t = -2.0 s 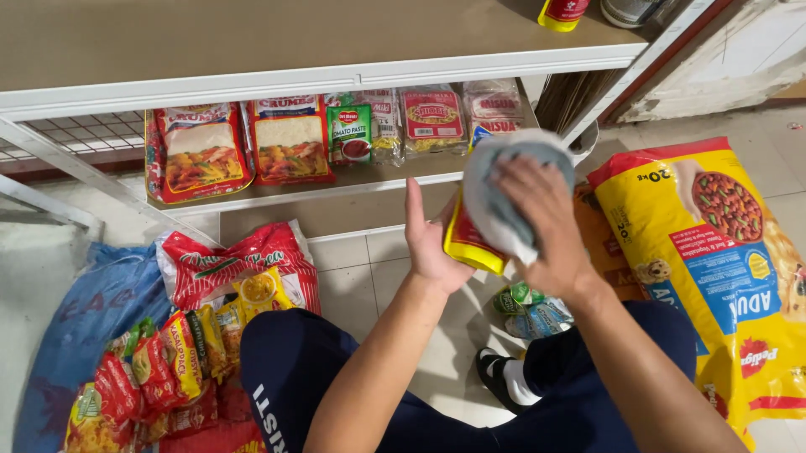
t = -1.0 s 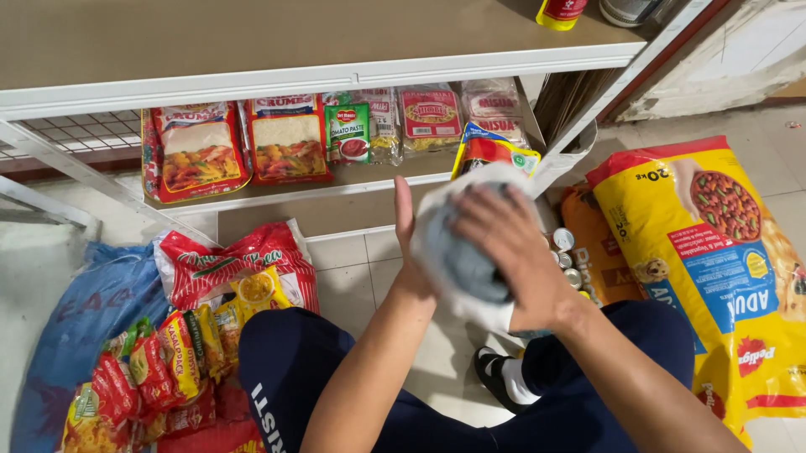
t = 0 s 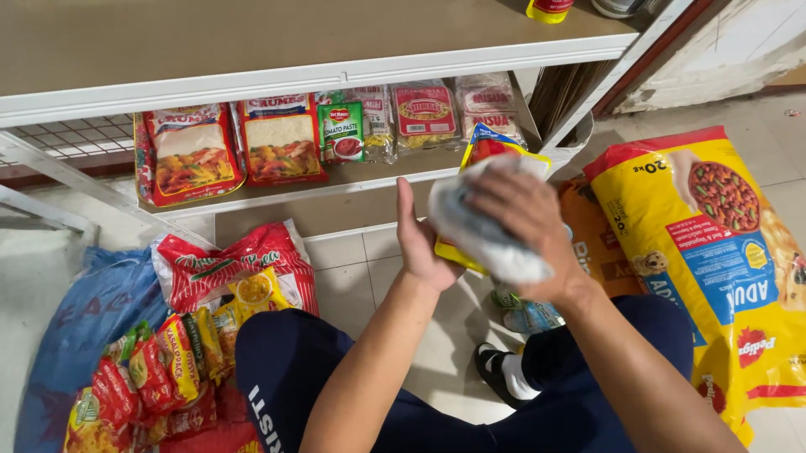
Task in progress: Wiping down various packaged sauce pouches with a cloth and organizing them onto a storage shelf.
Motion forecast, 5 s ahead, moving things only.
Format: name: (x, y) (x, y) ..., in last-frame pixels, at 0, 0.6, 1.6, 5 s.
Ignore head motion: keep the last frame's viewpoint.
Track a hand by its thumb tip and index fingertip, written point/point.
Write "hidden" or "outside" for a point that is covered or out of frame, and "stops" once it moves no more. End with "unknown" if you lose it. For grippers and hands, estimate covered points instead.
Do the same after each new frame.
red and yellow Datu Puti sauce pouch: (491, 170) (489, 155) outside outside
gray cloth with white edge: (489, 224) (487, 238) outside outside
left hand: (393, 183)/(482, 176) (395, 183)/(482, 174) outside unknown
right hand: (473, 266)/(465, 206) (476, 268)/(475, 201) (487, 42)/outside unknown

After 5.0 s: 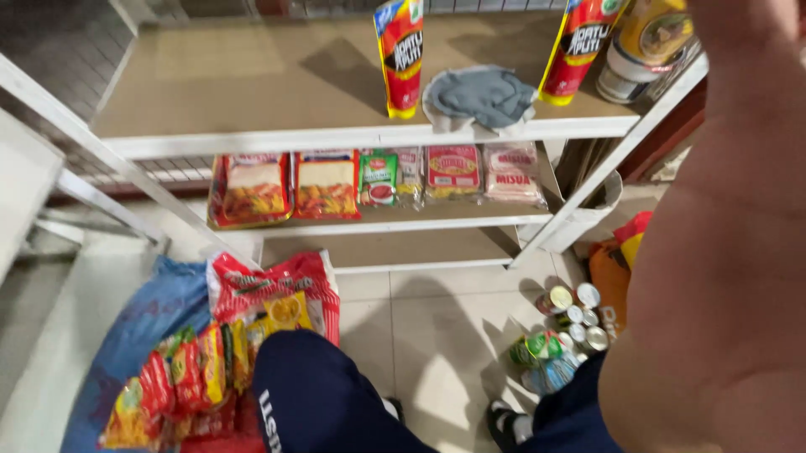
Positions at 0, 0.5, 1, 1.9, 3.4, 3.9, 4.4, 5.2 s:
red and yellow Datu Puti sauce pouch: (402, 57) (402, 57) (402, 57) (449, 215) (509, 291) (495, 279) (500, 268) (544, 216)
gray cloth with white edge: (479, 98) (479, 98) (479, 98) (479, 98) (544, 256) (540, 237) (549, 226) (530, 274)

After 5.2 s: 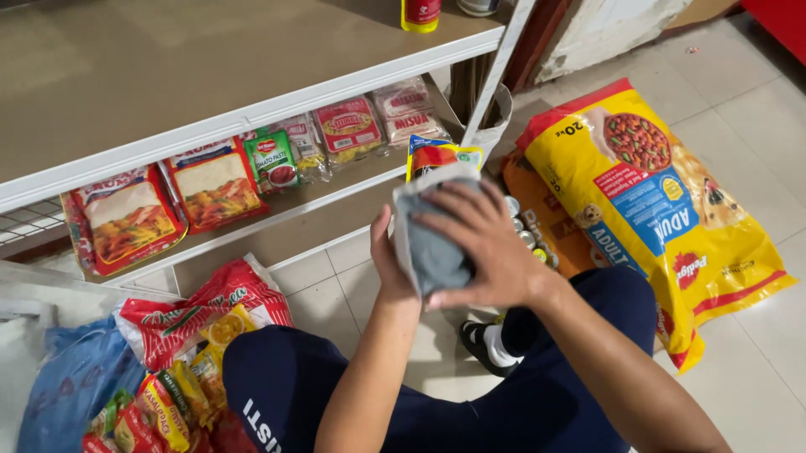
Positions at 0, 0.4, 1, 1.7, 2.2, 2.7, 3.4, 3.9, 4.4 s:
red and yellow Datu Puti sauce pouch: (441, 166) (452, 157) (449, 165) (435, 223) (426, 210) (451, 186) (460, 167) (474, 188) (471, 221)
gray cloth with white edge: (438, 233) (453, 228) (451, 220) (460, 215) (452, 201) (438, 255) (457, 227) (452, 259) (502, 190)
left hand: (381, 207)/(430, 186) (395, 204)/(447, 185) (385, 204)/(439, 187) (379, 207)/(437, 191) (362, 208)/(426, 177) (373, 207)/(447, 189) (380, 202)/(453, 187) (393, 204)/(468, 192) (400, 209)/(469, 189)
right hand: (426, 312)/(415, 219) (442, 302)/(431, 212) (432, 261)/(434, 191) (463, 266)/(442, 209) (451, 236)/(455, 174) (453, 300)/(430, 232) (459, 269)/(449, 195) (466, 319)/(433, 263) (490, 226)/(490, 175)

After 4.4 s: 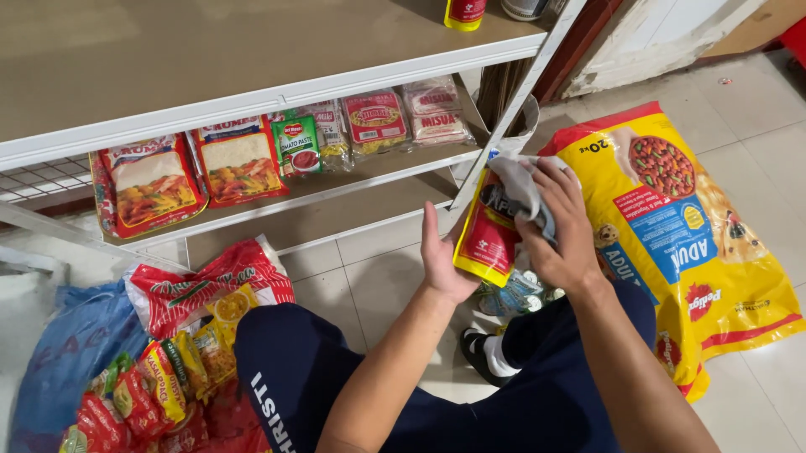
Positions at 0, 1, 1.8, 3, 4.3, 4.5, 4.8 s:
red and yellow Datu Puti sauce pouch: (491, 224) (499, 195) (490, 174) (480, 223) (506, 176) (495, 222) (505, 188)
gray cloth with white edge: (529, 195) (474, 261) (488, 229) (512, 190) (487, 245) (531, 186) (474, 253)
right hand: (513, 229)/(517, 180) (476, 323)/(454, 265) (492, 293)/(470, 233) (496, 232)/(501, 179) (515, 289)/(487, 221) (517, 246)/(510, 189) (491, 322)/(456, 261)

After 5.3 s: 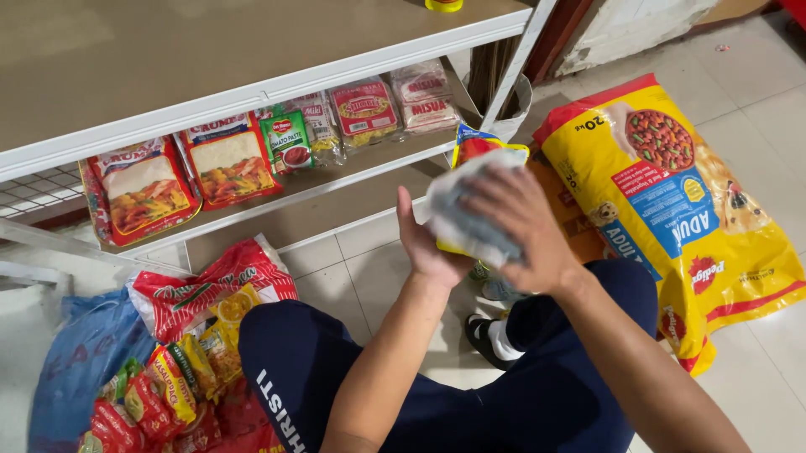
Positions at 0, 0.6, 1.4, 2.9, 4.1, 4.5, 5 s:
red and yellow Datu Puti sauce pouch: (481, 154) (482, 150) (478, 171) (468, 227) (458, 223) (451, 213) (453, 148)
gray cloth with white edge: (474, 211) (460, 224) (450, 260) (496, 183) (484, 190) (474, 181) (449, 219)
left hand: (401, 189)/(480, 176) (387, 191)/(471, 171) (385, 193)/(472, 174) (396, 197)/(472, 174) (392, 192)/(471, 173) (379, 196)/(455, 171) (369, 193)/(449, 171)
right hand: (478, 282)/(454, 214) (471, 262)/(455, 197) (475, 307)/(442, 243) (485, 228)/(481, 167) (475, 260)/(458, 199) (463, 237)/(455, 180) (464, 265)/(445, 190)

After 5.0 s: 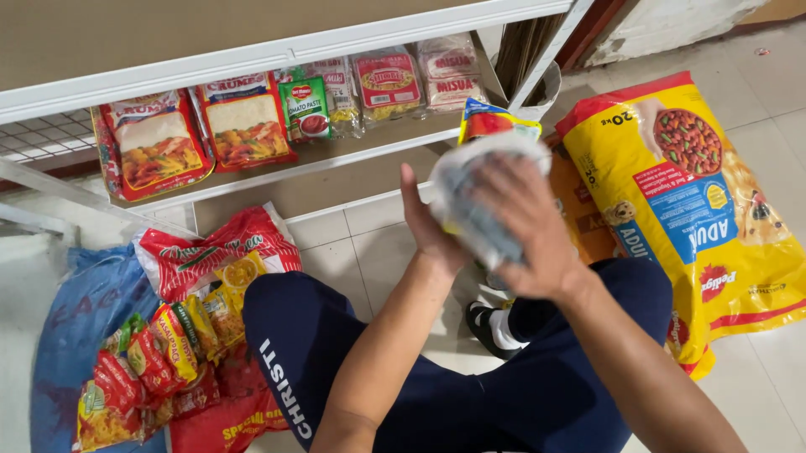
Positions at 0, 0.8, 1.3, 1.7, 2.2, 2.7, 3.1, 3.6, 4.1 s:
red and yellow Datu Puti sauce pouch: (491, 130) (503, 149) (506, 146) (500, 145) (475, 214) (510, 131) (495, 158) (497, 130) (485, 196)
gray cloth with white edge: (485, 199) (464, 236) (471, 229) (467, 228) (500, 165) (480, 213) (454, 244) (473, 204) (520, 158)
left hand: (399, 168)/(485, 152) (392, 175)/(487, 159) (401, 175)/(490, 168) (395, 173)/(485, 160) (396, 178)/(480, 152) (388, 171)/(486, 154) (391, 172)/(479, 153) (395, 172)/(484, 153) (398, 174)/(487, 151)
right hand: (495, 247)/(483, 169) (481, 285)/(455, 211) (488, 304)/(451, 235) (484, 300)/(449, 232) (490, 235)/(482, 153) (489, 264)/(478, 180) (475, 298)/(447, 222) (479, 277)/(454, 211) (508, 203)/(508, 143)

